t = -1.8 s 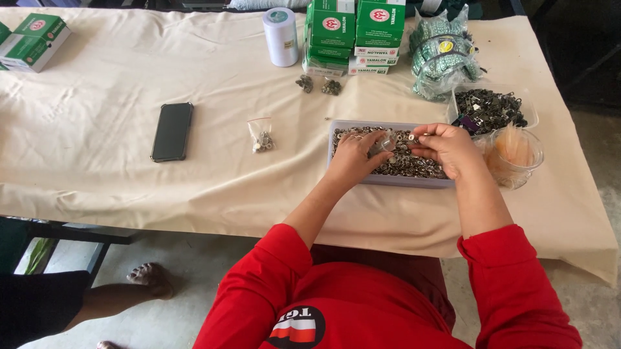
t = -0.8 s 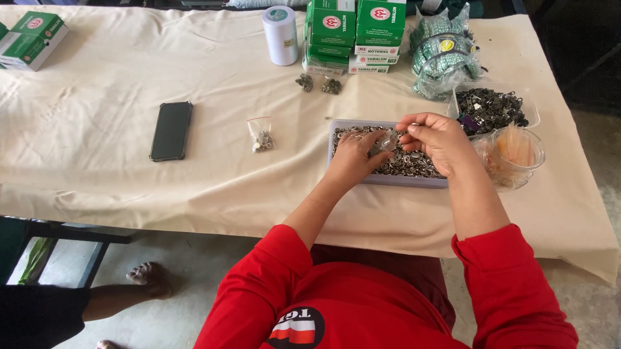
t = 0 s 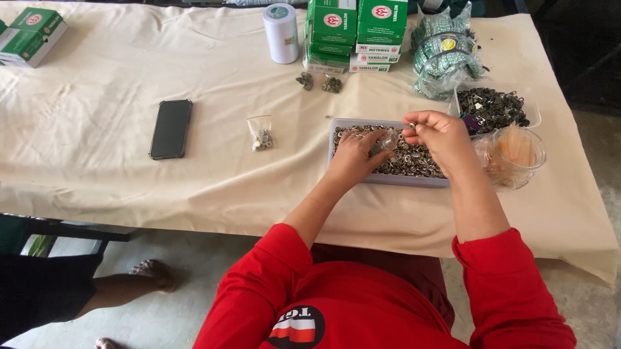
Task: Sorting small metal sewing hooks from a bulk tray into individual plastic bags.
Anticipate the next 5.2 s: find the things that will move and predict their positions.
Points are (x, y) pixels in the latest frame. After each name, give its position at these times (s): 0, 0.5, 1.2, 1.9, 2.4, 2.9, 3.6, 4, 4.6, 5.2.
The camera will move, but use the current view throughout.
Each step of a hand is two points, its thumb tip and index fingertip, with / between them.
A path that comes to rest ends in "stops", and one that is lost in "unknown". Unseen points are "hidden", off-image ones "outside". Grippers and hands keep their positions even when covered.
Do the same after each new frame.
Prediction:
small clear zip bag: (386, 142) (385, 142) (394, 147) (334, 150) (240, 139) stops
small clear zip bag: hidden hidden hidden hidden hidden hidden hidden (550, 139) (408, 197) (395, 217)
bunch of small metal hooks: (411, 126) (396, 135) hidden hidden hidden hidden hidden hidden hidden hidden
left hand: (390, 155)/(385, 132) (389, 154)/(385, 133) (395, 166)/(401, 147) (337, 157)/(342, 152) (244, 142)/(213, 128) (299, 137)/(271, 106) (350, 161)/(341, 125) (364, 165)/(358, 130) (402, 205)/(407, 200) (395, 219)/(391, 219)
right hand: (418, 128)/(408, 118) (410, 136)/(399, 132) (397, 130)/(395, 125) (409, 163)/(407, 147) (529, 153)/(524, 141) (496, 133)/(520, 138) (521, 146)/(538, 152) (553, 142)/(551, 130) (408, 205)/(417, 187) (406, 223)/(406, 216)

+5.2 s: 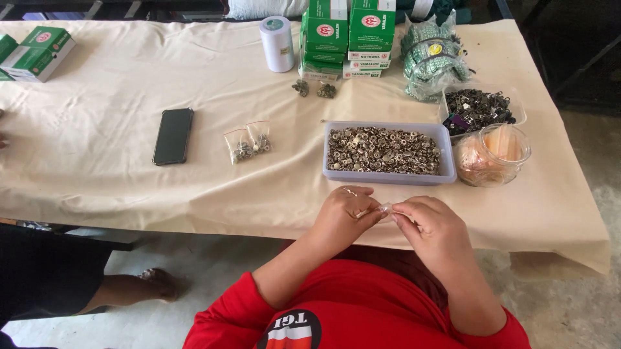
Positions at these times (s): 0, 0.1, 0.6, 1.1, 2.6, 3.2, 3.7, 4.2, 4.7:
small clear zip bag: (385, 209) (385, 211) (384, 217) (372, 238) (376, 142) stops
bunch of small metal hooks: hidden hidden hidden hidden (408, 151) (408, 143) (404, 145) (402, 140) (395, 144)
left hand: (385, 211)/(382, 212) (385, 214)/(382, 211) (381, 222)/(385, 215) (369, 252)/(391, 240) (384, 154)/(380, 128) stops
right hand: (395, 214)/(394, 207) (392, 217)/(389, 213) (388, 225)/(381, 225) (376, 255)/(357, 241) (403, 141)/(403, 134) (405, 134)/(403, 128) (388, 138)/(389, 131) (396, 131)/(393, 127) (382, 134)/(383, 130)

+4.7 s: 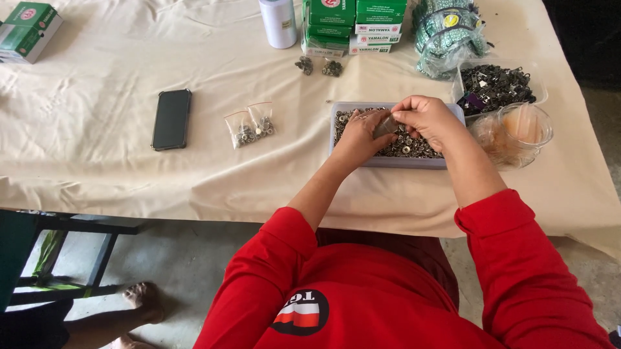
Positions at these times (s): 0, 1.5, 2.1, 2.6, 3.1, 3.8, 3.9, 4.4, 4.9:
bunch of small metal hooks: (408, 127) (395, 117) (406, 115) (415, 113) (399, 116) (403, 115) (403, 116) (402, 115) hidden
right hand: (394, 116)/(395, 112) (396, 117)/(394, 112) (397, 117)/(392, 113) (417, 117)/(411, 100) (408, 125)/(395, 110) (403, 126)/(392, 112) (401, 124)/(389, 109) (409, 123)/(394, 109) (404, 146)/(400, 127)

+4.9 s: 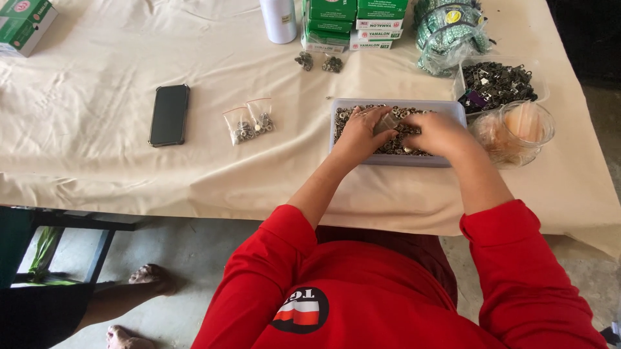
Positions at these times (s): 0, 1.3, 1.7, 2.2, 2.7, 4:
bunch of small metal hooks: hidden (422, 114) (406, 114) (411, 115) (396, 115) (415, 114)
right hand: (406, 143)/(402, 124) (424, 107)/(419, 101) (406, 107)/(406, 101) (405, 101)/(404, 97) (396, 114)/(396, 110) (416, 117)/(407, 98)

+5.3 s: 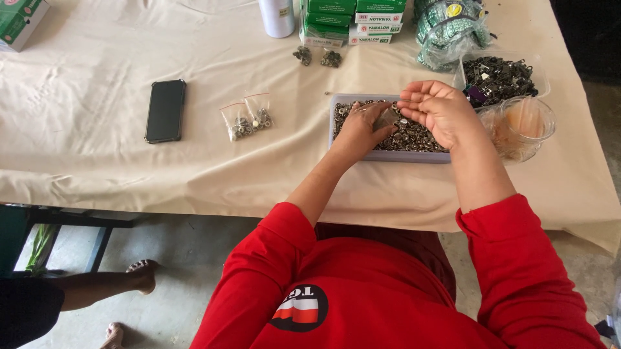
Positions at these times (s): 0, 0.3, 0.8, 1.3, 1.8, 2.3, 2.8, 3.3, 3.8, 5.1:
right hand: (420, 109)/(409, 89) (411, 113)/(389, 92) (421, 119)/(404, 110) (411, 120)/(410, 112) (407, 112)/(407, 104) (402, 114)/(399, 105) (402, 112)/(400, 102) (405, 106)/(404, 98) (397, 115)/(395, 107) (408, 108)/(400, 98)

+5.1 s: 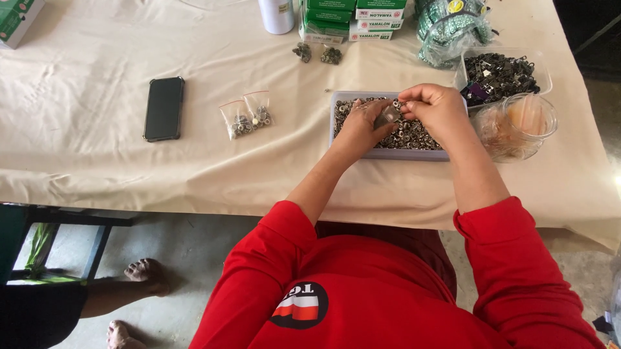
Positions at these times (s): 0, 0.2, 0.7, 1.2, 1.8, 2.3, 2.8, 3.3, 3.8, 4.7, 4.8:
right hand: (410, 105)/(402, 95) (402, 114)/(389, 110) (405, 131)/(402, 120) (411, 117)/(409, 110) (420, 102)/(419, 96) (402, 109)/(405, 102) (401, 104)/(403, 96) (405, 109)/(404, 102) (411, 137)/(410, 131) (409, 131)/(404, 127) (409, 131)/(406, 127)

